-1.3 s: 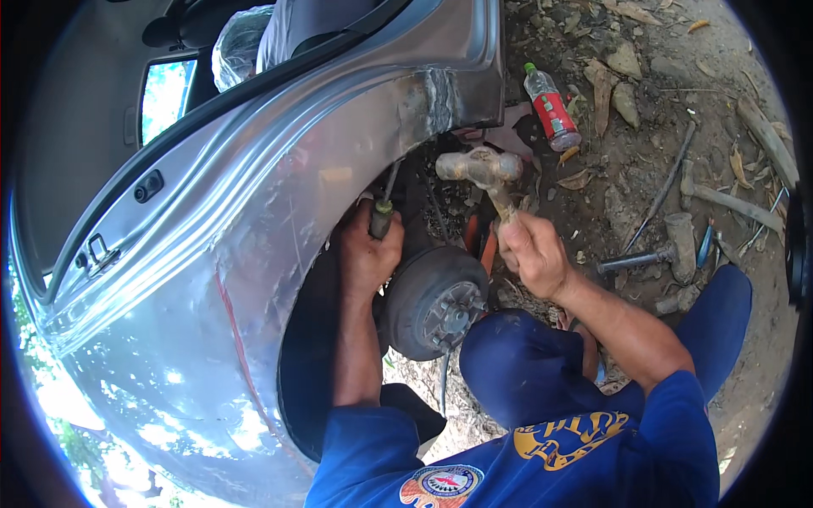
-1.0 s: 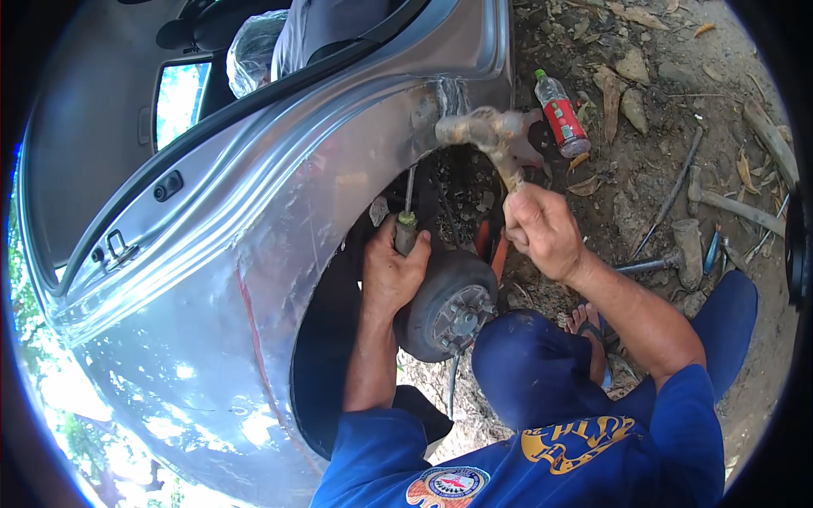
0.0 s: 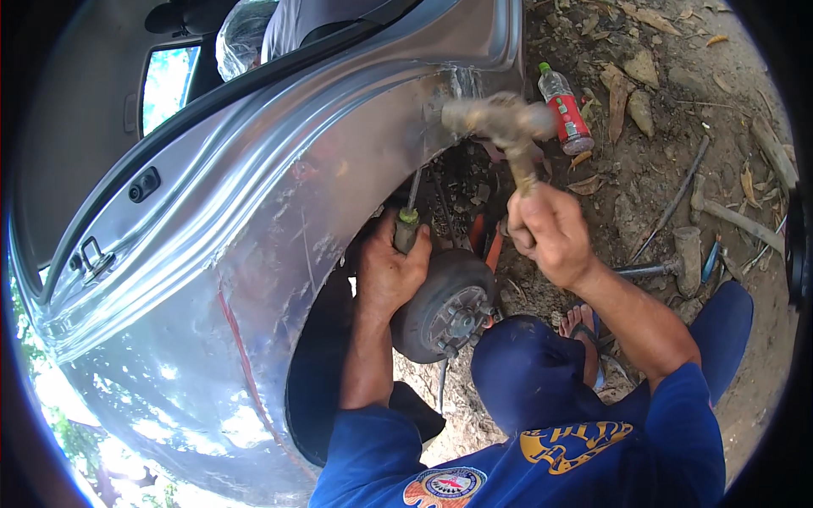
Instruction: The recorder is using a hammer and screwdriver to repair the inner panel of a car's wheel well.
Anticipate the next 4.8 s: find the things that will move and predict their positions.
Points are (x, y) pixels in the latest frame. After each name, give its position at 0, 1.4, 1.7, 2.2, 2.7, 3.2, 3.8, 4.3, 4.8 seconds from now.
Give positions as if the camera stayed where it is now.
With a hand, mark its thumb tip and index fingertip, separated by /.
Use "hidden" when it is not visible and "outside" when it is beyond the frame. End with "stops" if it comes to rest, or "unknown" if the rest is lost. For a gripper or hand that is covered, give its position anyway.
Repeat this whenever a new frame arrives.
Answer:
ball-peen hammer with worn wooden handle: (520, 160) (524, 139) (526, 149) (579, 156) (519, 122) (512, 130) (575, 177) (574, 195) (561, 187)
green-handled screwdriver: (409, 213) (403, 212) (416, 217) (410, 218) (403, 219) (411, 216) (428, 200) (388, 221) (391, 199)
left hand: (423, 230)/(413, 225) (419, 223)/(405, 228) (434, 236)/(424, 234) (428, 244)/(416, 236) (426, 245)/(414, 241) (428, 235)/(417, 230) (451, 231)/(439, 229) (415, 248)/(400, 244) (406, 220)/(394, 214)
right hand: (528, 197)/(530, 230) (525, 169)/(518, 213) (533, 181)/(537, 224) (581, 189)/(580, 226) (535, 161)/(528, 204) (513, 153)/(516, 194) (577, 210)/(576, 242) (582, 222)/(581, 248) (567, 215)/(566, 243)

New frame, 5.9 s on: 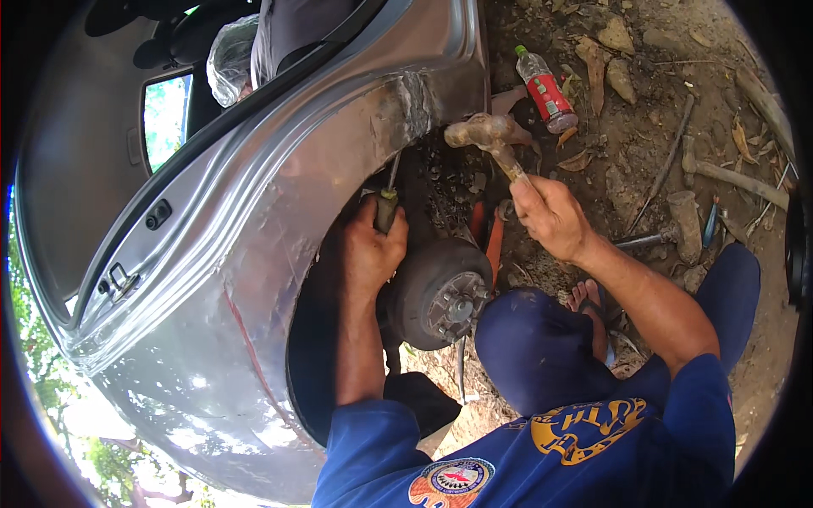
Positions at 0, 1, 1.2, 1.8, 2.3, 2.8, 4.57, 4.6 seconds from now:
ball-peen hammer with worn wooden handle: (503, 156) (476, 127) (477, 131) (498, 147) (480, 143) (505, 144) (557, 169) (560, 165)
green-handled screwdriver: (389, 194) (390, 200) (388, 199) (392, 196) (395, 197) (393, 197) (376, 222) (381, 218)
left hand: (399, 216)/(389, 210) (399, 212)/(388, 209) (403, 216)/(393, 213) (408, 213)/(397, 210) (406, 211)/(396, 209) (410, 219)/(396, 222) (393, 250)/(383, 245) (395, 249)/(385, 243)
right hand: (512, 187)/(522, 215) (471, 157)/(482, 194) (482, 157)/(493, 195) (511, 171)/(517, 208) (475, 170)/(484, 206) (512, 167)/(519, 204) (561, 195)/(570, 229) (561, 194)/(569, 228)

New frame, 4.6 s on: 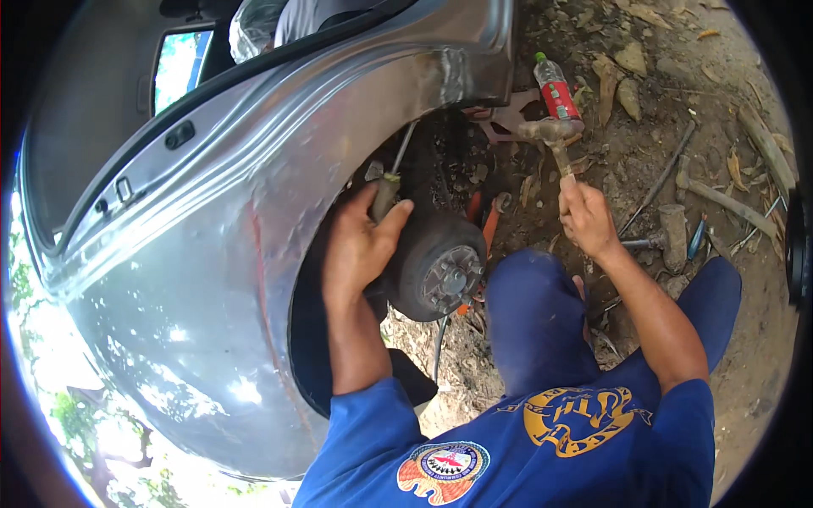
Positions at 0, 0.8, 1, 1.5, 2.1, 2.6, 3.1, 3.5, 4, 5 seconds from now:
ball-peen hammer with worn wooden handle: (561, 156) (588, 172) (587, 172) (546, 150) (539, 158) (570, 167) (571, 177) (507, 128) (469, 99) (494, 119)
green-handled screwdriver: (393, 178) (460, 144) (453, 135) (426, 167) (409, 166) (413, 167) (415, 159) (419, 158) (416, 153) (409, 163)
left hand: (403, 208)/(392, 203) (475, 143)/(469, 153) (471, 130)/(468, 146) (445, 176)/(438, 178) (436, 179)/(424, 190) (439, 170)/(430, 180) (438, 173)/(427, 178) (439, 162)/(428, 168) (442, 160)/(431, 162) (438, 176)/(428, 182)
right hand: (560, 181)/(564, 215) (588, 189)/(590, 221) (586, 190)/(590, 220) (547, 168)/(553, 198) (542, 174)/(545, 204) (570, 182)/(571, 211) (571, 190)/(574, 219) (510, 152)/(515, 185) (478, 125)/(483, 160) (489, 155)/(494, 188)

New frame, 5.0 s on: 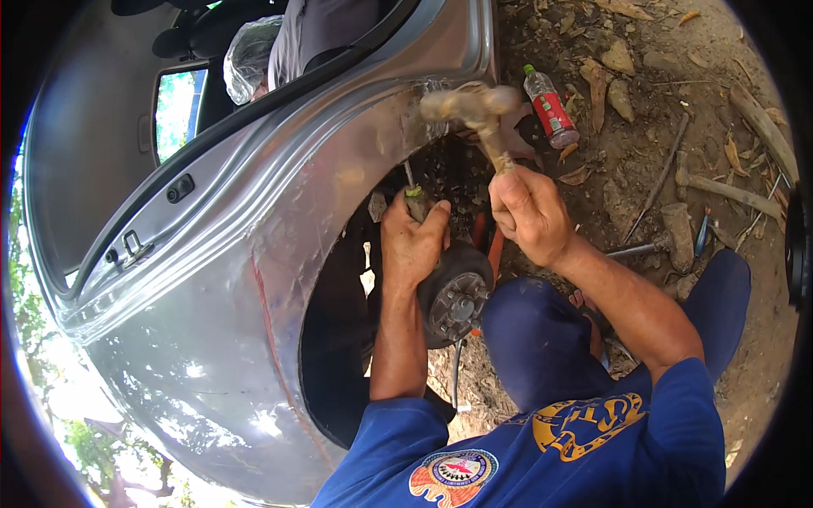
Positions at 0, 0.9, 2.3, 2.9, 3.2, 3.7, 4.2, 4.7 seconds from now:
ball-peen hammer with worn wooden handle: (493, 142) (506, 151) (559, 176) (545, 192) (540, 191) (531, 162) (515, 119) (488, 135)
green-handled screwdriver: (414, 190) (409, 187) (412, 183) (415, 180) (406, 177) (413, 181) (404, 182) (414, 174)
left hand: (443, 202)/(433, 208) (443, 189)/(435, 202) (427, 194)/(418, 194) (440, 189)/(424, 206) (433, 188)/(416, 200) (433, 194)/(422, 196) (414, 194)/(408, 186) (425, 193)/(414, 178)
right hand: (490, 180)/(499, 211) (515, 173)/(521, 203) (565, 197)/(570, 223) (551, 210)/(555, 234) (550, 212)/(554, 235) (536, 182)/(542, 210) (502, 146)/(496, 184) (492, 166)/(500, 198)

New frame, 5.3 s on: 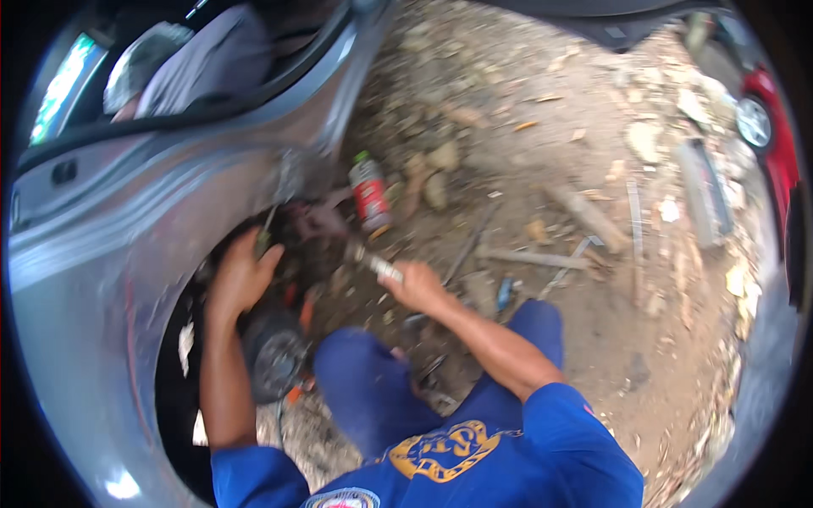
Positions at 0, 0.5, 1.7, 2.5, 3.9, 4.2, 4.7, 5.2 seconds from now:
ball-peen hammer with worn wooden handle: (376, 263) (478, 303) (478, 303) (478, 303) (478, 303) (478, 303) (478, 303) (471, 301)
green-handled screwdriver: (264, 232) (274, 238) (270, 244) (285, 231) (246, 259) (251, 259) (246, 249) (249, 252)
gray car door: (597, 15) (597, 15) outside (300, 34) (175, 108) stops
left hand: (274, 252)/(263, 235) (281, 256)/(271, 237) (279, 258)/(269, 244) (290, 253)/(278, 247) (260, 277)/(246, 274) (265, 276)/(247, 273) (261, 272)/(245, 272) (262, 278)/(250, 277)
right hand: (381, 278)/(393, 275) (718, 43)/(708, 42) unknown

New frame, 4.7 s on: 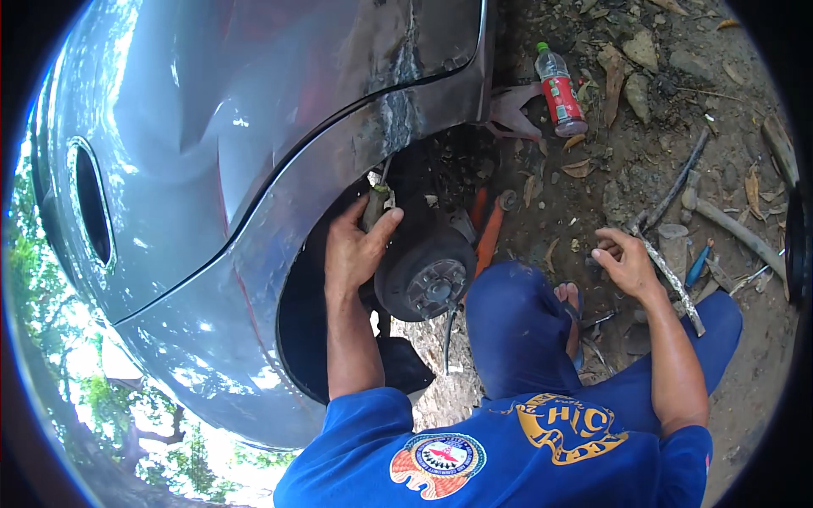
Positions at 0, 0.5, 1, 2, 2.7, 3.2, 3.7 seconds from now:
ball-peen hammer with worn wooden handle: (659, 263) (655, 261) (648, 249) (461, 155) (462, 158) (496, 139) (463, 167)
left hand: (394, 214)/(384, 209) (396, 220)/(390, 215) (385, 206)/(375, 194) (406, 205)/(403, 217) (382, 210)/(373, 210) (378, 206)/(368, 197) (393, 203)/(384, 201)
right hand: (598, 254)/(600, 233) (642, 257)/(653, 234) (656, 267)/(658, 250) (468, 184)/(471, 215) (474, 187)/(477, 216) (486, 178)/(476, 206) (465, 190)/(472, 218)

